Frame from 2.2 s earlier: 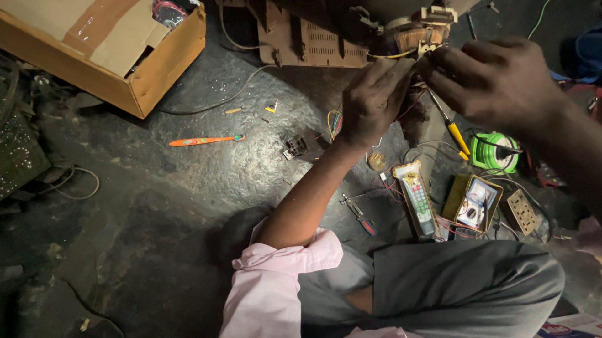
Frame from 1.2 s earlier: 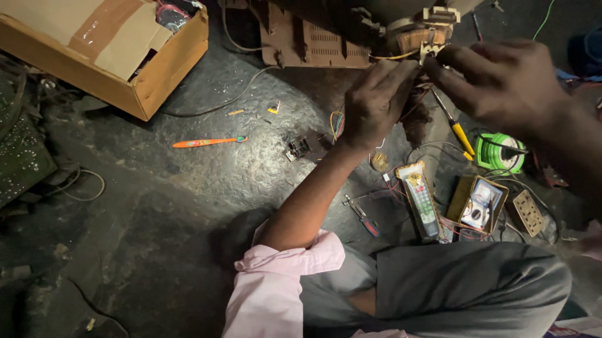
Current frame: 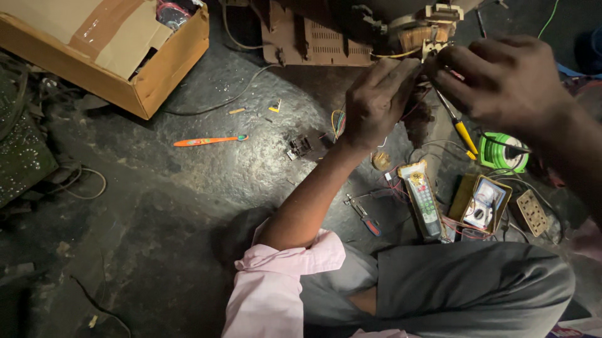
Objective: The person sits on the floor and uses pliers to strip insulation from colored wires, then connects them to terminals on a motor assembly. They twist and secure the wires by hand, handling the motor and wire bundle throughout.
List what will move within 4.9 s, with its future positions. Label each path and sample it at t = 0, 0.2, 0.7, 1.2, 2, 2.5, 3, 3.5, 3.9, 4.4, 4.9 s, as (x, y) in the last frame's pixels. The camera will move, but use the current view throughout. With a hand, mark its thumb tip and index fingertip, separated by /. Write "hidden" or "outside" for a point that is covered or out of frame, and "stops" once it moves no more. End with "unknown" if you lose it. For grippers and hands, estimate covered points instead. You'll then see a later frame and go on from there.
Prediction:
bundle of colored wires with white connector: (338, 122) (338, 121) (337, 121) (337, 119) (352, 121) (347, 128) (329, 129) (319, 108) (324, 120) (323, 132) (321, 134)
left hand: (410, 77)/(416, 57) (403, 81)/(415, 57) (410, 79)/(414, 59) (399, 78)/(407, 57) (356, 93)/(363, 67) (342, 78)/(338, 74) (348, 119)/(357, 98) (329, 49)/(333, 32) (352, 49)/(358, 36) (357, 55)/(358, 41) (384, 63)/(387, 47)
right hand: (455, 83)/(439, 65) (444, 81)/(439, 65) (448, 77)/(445, 62) (425, 85)/(432, 60) (364, 172)/(370, 155) (338, 150)/(336, 134) (334, 119)/(338, 124) (421, 71)/(416, 49) (395, 74)/(394, 57) (398, 60)/(402, 48) (407, 69)/(407, 53)

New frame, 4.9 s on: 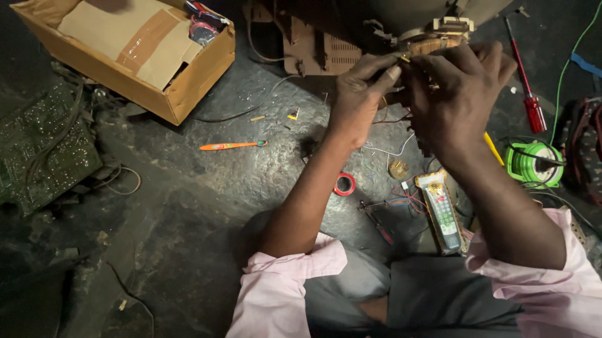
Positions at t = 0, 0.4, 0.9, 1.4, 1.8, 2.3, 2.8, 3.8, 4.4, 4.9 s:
left hand: (397, 73)/(401, 58) (412, 74)/(414, 59) (418, 92)/(436, 72) (427, 96)/(446, 76) (428, 94)/(439, 78) (422, 102)/(439, 81) stops
right hand: (418, 79)/(418, 63) (428, 83)/(428, 68) (460, 89)/(455, 84) (454, 91)/(461, 92) (473, 75)/(468, 95) (457, 96)/(456, 85) (461, 93)/(467, 80) (452, 97)/(455, 88) (461, 91)/(470, 80) (455, 108)/(459, 98)

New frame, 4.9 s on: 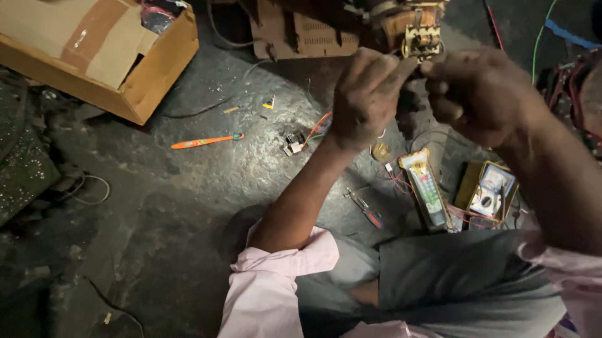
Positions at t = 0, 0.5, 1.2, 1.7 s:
right hand: (433, 85)/(437, 74) (428, 76)/(433, 62) (431, 79)/(428, 64) (431, 75)/(436, 67)

